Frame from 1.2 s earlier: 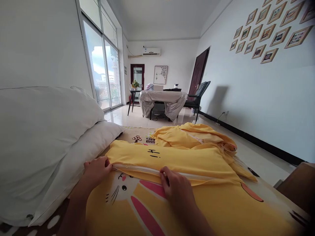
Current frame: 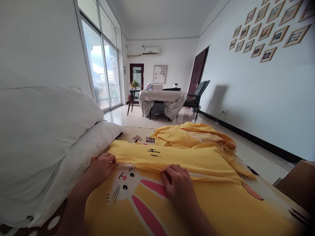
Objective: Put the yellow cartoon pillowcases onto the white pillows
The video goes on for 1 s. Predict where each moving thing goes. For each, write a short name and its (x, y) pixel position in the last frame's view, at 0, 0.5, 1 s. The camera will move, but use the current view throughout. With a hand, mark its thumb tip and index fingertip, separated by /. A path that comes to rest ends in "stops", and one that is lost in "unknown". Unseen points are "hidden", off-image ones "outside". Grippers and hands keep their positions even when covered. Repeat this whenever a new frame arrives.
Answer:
left hand: (114, 162)/(115, 167) (118, 155)/(117, 161) (115, 157)/(116, 160)
right hand: (164, 172)/(161, 176) (166, 168)/(167, 173) (181, 173)/(185, 179)

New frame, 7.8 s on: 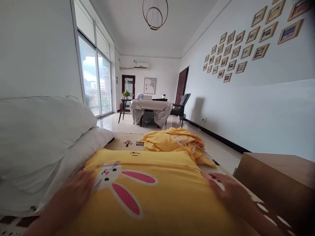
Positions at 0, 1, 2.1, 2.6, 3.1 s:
pillow in yellow bunny pillowcase: (150, 188) (144, 186) (143, 181) (146, 187) (145, 187)
right hand: (210, 181)/(207, 178) (193, 169)/(191, 163) (171, 153)/(169, 156) (179, 157)/(180, 157) (158, 144)/(156, 142)

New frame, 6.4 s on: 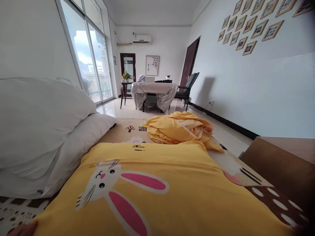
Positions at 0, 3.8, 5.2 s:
pillow in yellow bunny pillowcase: hidden (160, 138) (156, 176)

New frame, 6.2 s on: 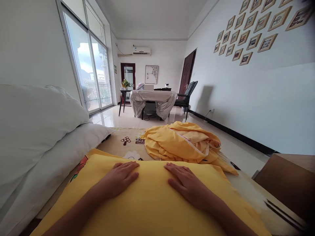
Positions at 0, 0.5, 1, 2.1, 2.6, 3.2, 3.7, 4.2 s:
pillow in yellow bunny pillowcase: (150, 197) (150, 201) (147, 212) hidden (156, 227) (153, 215) (152, 213) (151, 210)
left hand: (138, 171)/(139, 165) (112, 161)/(112, 162) (104, 169)/(109, 165) unknown
right hand: (168, 179)/(165, 167) (181, 167)/(177, 164) (189, 167)/(186, 168) unknown

